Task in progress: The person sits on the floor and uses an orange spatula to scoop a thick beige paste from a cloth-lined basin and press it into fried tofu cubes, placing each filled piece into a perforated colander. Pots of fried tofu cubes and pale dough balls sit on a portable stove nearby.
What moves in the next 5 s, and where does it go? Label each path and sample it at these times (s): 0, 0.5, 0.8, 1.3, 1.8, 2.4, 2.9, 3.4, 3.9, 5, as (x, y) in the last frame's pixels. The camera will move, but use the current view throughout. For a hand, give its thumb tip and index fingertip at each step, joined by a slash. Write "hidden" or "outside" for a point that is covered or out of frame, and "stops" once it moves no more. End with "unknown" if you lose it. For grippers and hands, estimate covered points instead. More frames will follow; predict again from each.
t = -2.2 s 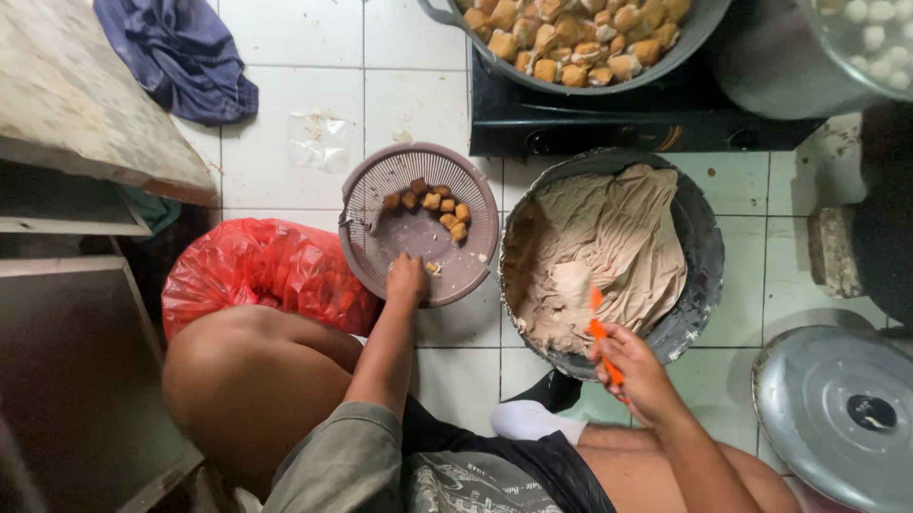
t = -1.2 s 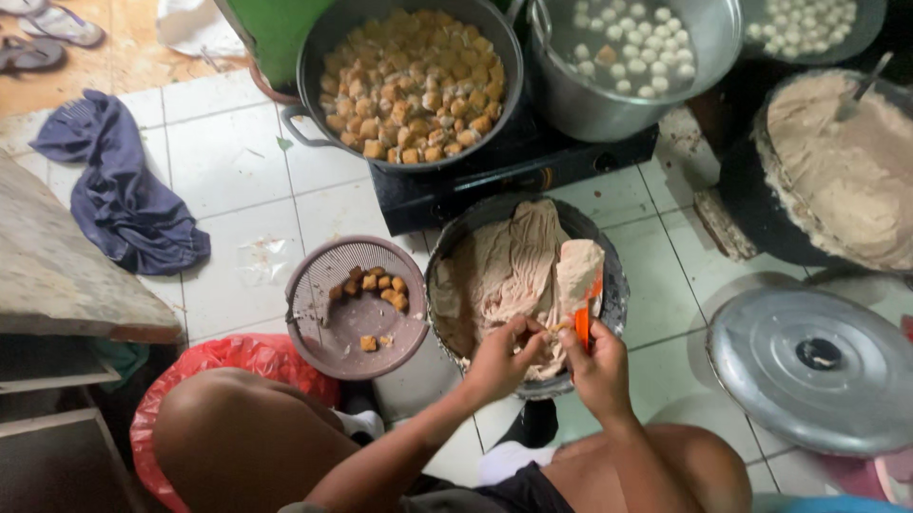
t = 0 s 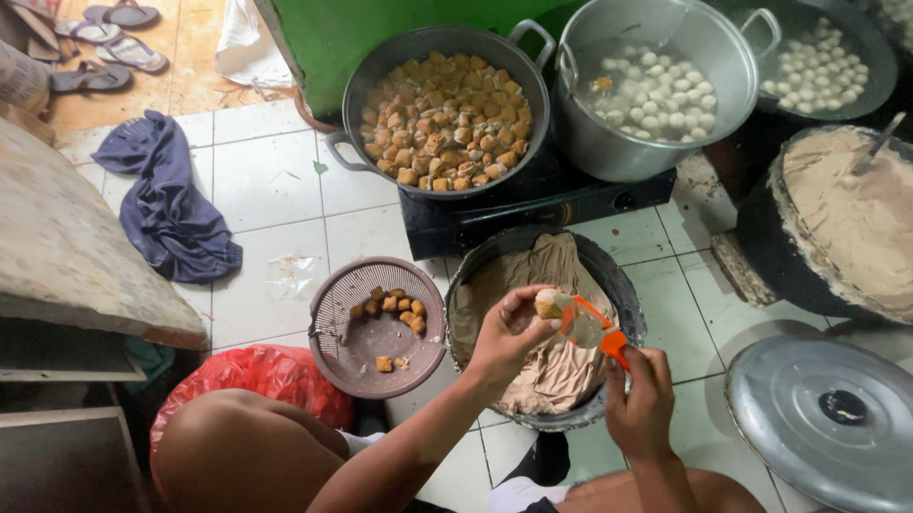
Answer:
orange spatula: (608, 339) (596, 335) (656, 334) (606, 352) (494, 391) (545, 367) (571, 342) (582, 337) (555, 345) (592, 338)
fried tofu cube: (384, 363) (384, 363) (384, 363) hidden hidden (430, 328) (535, 366) (550, 375) (525, 307) (496, 285)
left hand: (558, 325)/(553, 291) (547, 315)/(546, 286) (556, 305)/(550, 301) (489, 241)/(487, 221) (392, 380)/(384, 355) (431, 319)/(436, 321) (534, 361)/(531, 361) (538, 372)/(550, 371) (517, 326)/(515, 315) (507, 304)/(505, 284)
right hand: (613, 358)/(620, 346) (605, 352)/(590, 345) (660, 354)/(632, 347) (606, 370)/(584, 369) (500, 398)/(495, 393) (545, 381)/(535, 378) (546, 377)/(554, 370) (565, 370)/(562, 363) (561, 361)/(538, 363) (597, 359)/(599, 352)

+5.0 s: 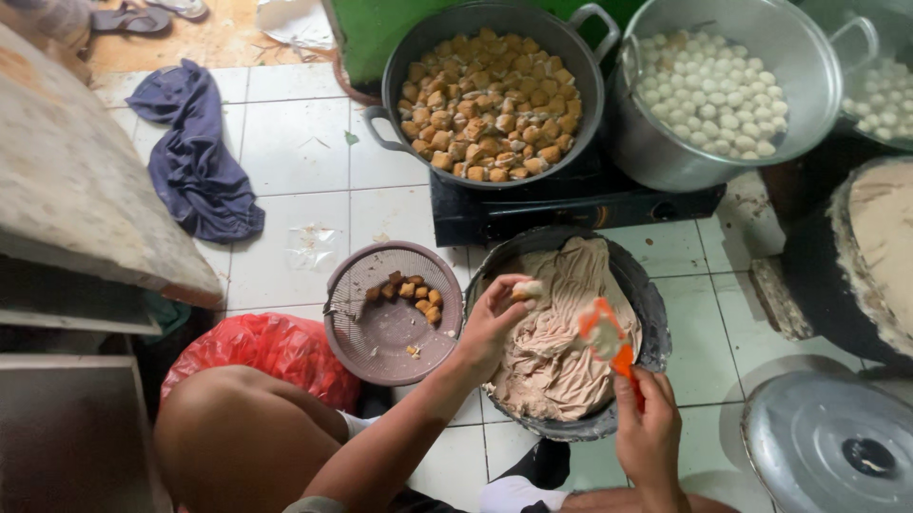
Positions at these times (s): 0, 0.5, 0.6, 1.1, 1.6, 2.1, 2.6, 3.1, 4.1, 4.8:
orange spatula: (618, 355) (702, 370) (712, 379) (593, 368) (501, 364) (566, 384) (598, 354) (553, 419) (570, 421) (570, 421)
fried tofu cube: (526, 289) (700, 126) hidden hidden hidden hidden hidden hidden hidden hidden
fried tofu cube: hidden hidden hidden hidden (437, 315) (428, 312) (552, 378) (505, 413) (481, 403) (506, 352)
left hand: (534, 309)/(533, 287) (727, 136)/(657, 122) (754, 130)/(688, 96) (592, 198)/(595, 168) (425, 340)/(415, 315) (435, 323)/(427, 310) (545, 380)/(546, 375) (503, 412)/(502, 412) (482, 404)/(480, 399) (507, 346)/(507, 348)
right hand: (621, 378)/(623, 370) (709, 387)/(694, 373) (698, 368)/(688, 352) (589, 406)/(581, 373) (503, 374)/(499, 366) (571, 400)/(564, 395) (573, 376)/(570, 379) (550, 430)/(556, 411) outside outside

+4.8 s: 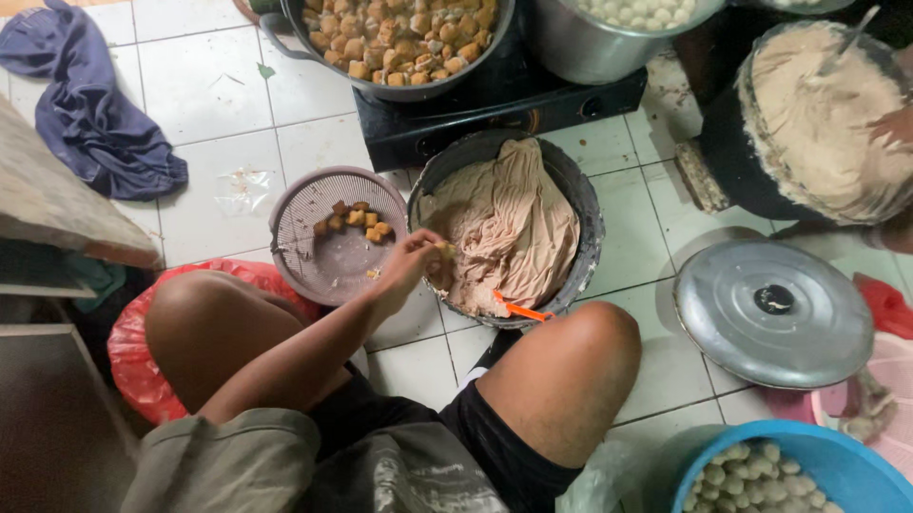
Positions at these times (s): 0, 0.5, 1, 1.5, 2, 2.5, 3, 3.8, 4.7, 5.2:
orange spatula: (515, 308) (515, 308) (515, 308) (515, 308) (515, 308) (515, 308) (512, 308) (456, 298) (529, 252) (513, 260)
dark gray domed wok lid: hidden hidden (682, 121) outside outside outside stops
fried tofu cube: (445, 251) (462, 277) (418, 268) (409, 274) (400, 281) (391, 287) (389, 284) (402, 282) (497, 283) (468, 218)
left hand: (444, 243)/(444, 245) (451, 270)/(456, 272) (414, 255)/(417, 268) (440, 265)/(446, 266) (440, 286)/(442, 282) (394, 296)/(399, 286) (388, 286)/(395, 283) (398, 285)/(405, 286) (487, 282)/(492, 278) (459, 227)/(462, 235)
right hand: (846, 282)/(846, 280) (828, 252)/(833, 246) (671, 97)/(675, 83) outside outside (444, 95)/(443, 76) (538, 322)/(535, 311) (476, 308)/(467, 304) (513, 281)/(512, 281) (532, 272)/(505, 280)

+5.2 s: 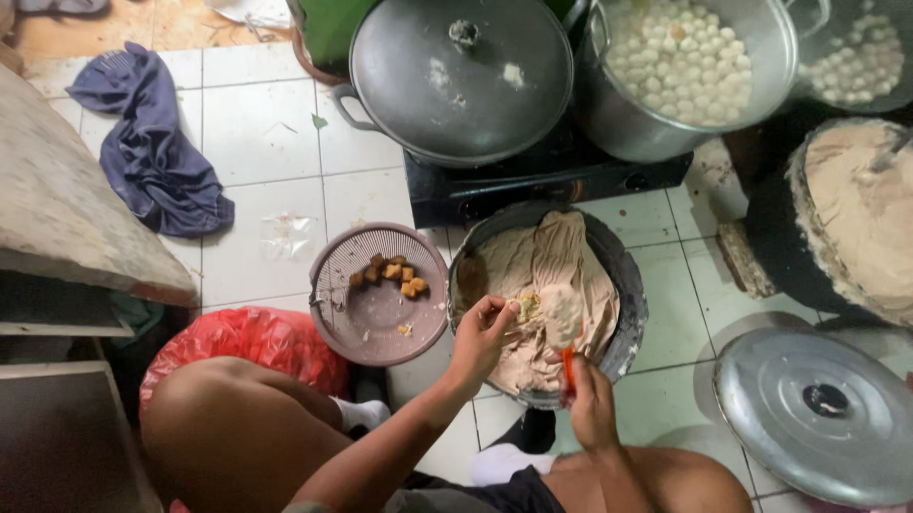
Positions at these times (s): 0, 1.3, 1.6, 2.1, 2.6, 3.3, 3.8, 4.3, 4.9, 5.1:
orange spatula: (566, 351) (627, 329) (650, 341) (638, 350) (617, 341) (565, 329) (577, 334) (579, 335) (566, 338) (570, 335)
fried tofu cube: (524, 304) (512, 322) (671, 93) hidden hidden hidden hidden hidden hidden hidden
fried tofu cube: (408, 289) (408, 289) (408, 289) (408, 289) (410, 290) (523, 345) (553, 354) (547, 338) (547, 321) (527, 323)
left hand: (512, 309)/(513, 315) (515, 326)/(518, 326) (624, 181)/(608, 161) (380, 312)/(370, 307) (415, 306)/(412, 282) (509, 338)/(518, 334) (541, 363)/(542, 348) (532, 334)/(541, 332) (523, 326)/(537, 318) (528, 340)/(528, 316)
right hand: (581, 360)/(552, 364) (631, 355)/(615, 348) (654, 356)/(631, 348) (647, 359)/(617, 355) (621, 356)/(600, 355) (535, 360)/(542, 349) (551, 358)/(550, 348) (560, 355)/(555, 359) (570, 352)/(564, 348) (572, 357)/(577, 348)

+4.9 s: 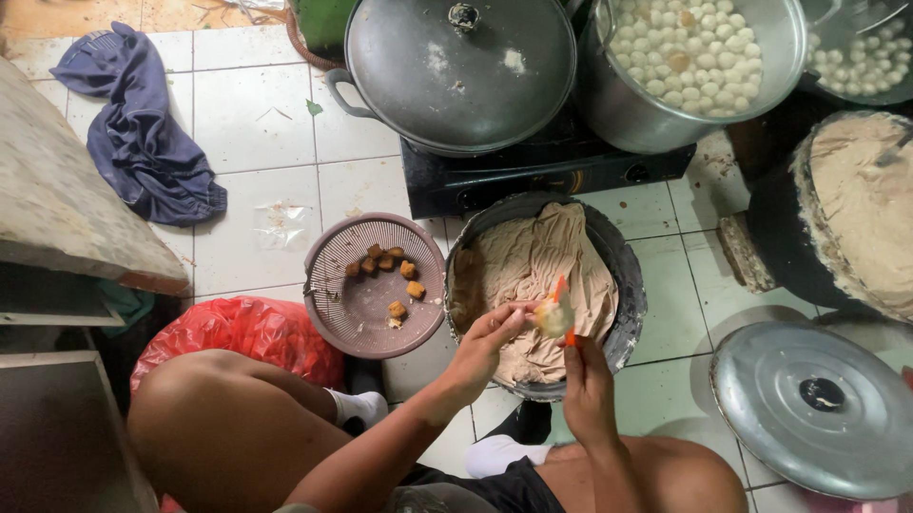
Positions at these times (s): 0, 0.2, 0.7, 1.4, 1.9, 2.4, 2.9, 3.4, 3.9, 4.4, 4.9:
orange spatula: (566, 332) (571, 329) (573, 340) (631, 342) (605, 352) (581, 343) (575, 328) (604, 338) (576, 337) (580, 340) (590, 335)
fried tofu cube: (548, 315) (528, 316) (511, 299) (628, 159) (668, 64) hidden hidden hidden hidden hidden hidden
fried tofu cube: (415, 289) (415, 289) (415, 289) (415, 289) (415, 289) (467, 299) (529, 311) (559, 364) (553, 327) (550, 323) (509, 276)
left hand: (523, 319)/(538, 311) (529, 333)/(529, 309) (517, 317)/(517, 292) (628, 193)/(592, 167) (390, 284)/(393, 280) (415, 315)/(414, 297) (519, 311)/(522, 296) (544, 353)/(552, 351) (545, 335)/(551, 331) (549, 337)/(548, 314) (507, 296)/(510, 263)
right hand: (571, 346)/(564, 342) (573, 351)/(577, 342) (576, 364)/(578, 357) (639, 359)/(609, 354) (612, 366)/(586, 366) (588, 357)/(566, 359) (552, 345)/(553, 349) (581, 364)/(580, 357) (585, 355)/(562, 355) (579, 354)/(580, 348) (593, 354)/(590, 347)

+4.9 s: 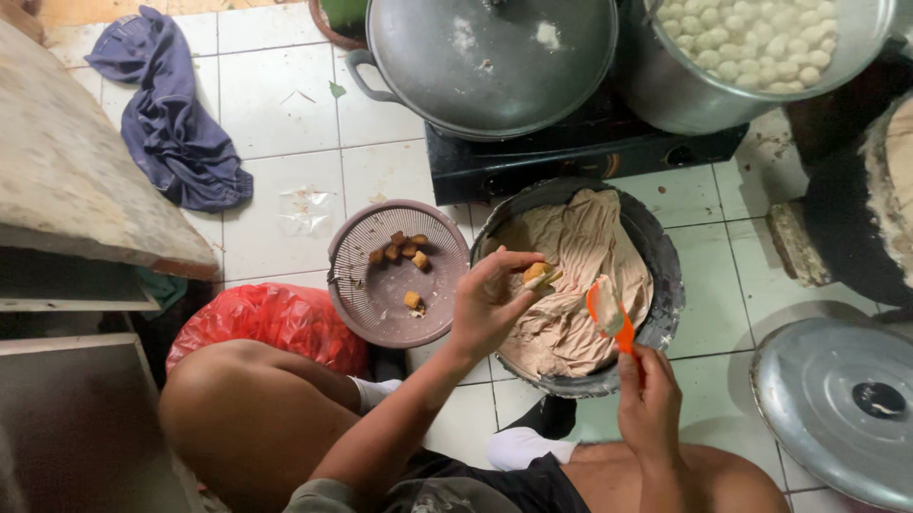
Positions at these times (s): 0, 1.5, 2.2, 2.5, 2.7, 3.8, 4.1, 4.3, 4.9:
orange spatula: (622, 332) (622, 369) (724, 361) (657, 349) (612, 343) (533, 372) (556, 358) (577, 338) (620, 325)
fried tofu cube: (536, 274) (574, 359) (686, 144) (753, 16) hidden hidden hidden hidden hidden
fried tofu cube: (412, 299) (412, 299) (412, 299) (412, 299) (412, 299) (419, 307) (417, 280) (416, 259) (574, 350)
left hand: (534, 292)/(537, 257) (555, 378)/(588, 332) (648, 185)/(628, 164) (600, 247)/(605, 228) (563, 354)/(575, 352) (419, 312)/(417, 286) (419, 293)/(413, 288) (446, 268)/(441, 264) (559, 353)/(566, 316)
right hand: (625, 352)/(622, 345) (588, 370)/(598, 343) (680, 368)/(673, 369) (621, 366)/(617, 366) (578, 364)/(575, 365) (545, 380)/(540, 380) (564, 378)/(557, 371) (567, 352)/(562, 359) (596, 350)/(592, 346)

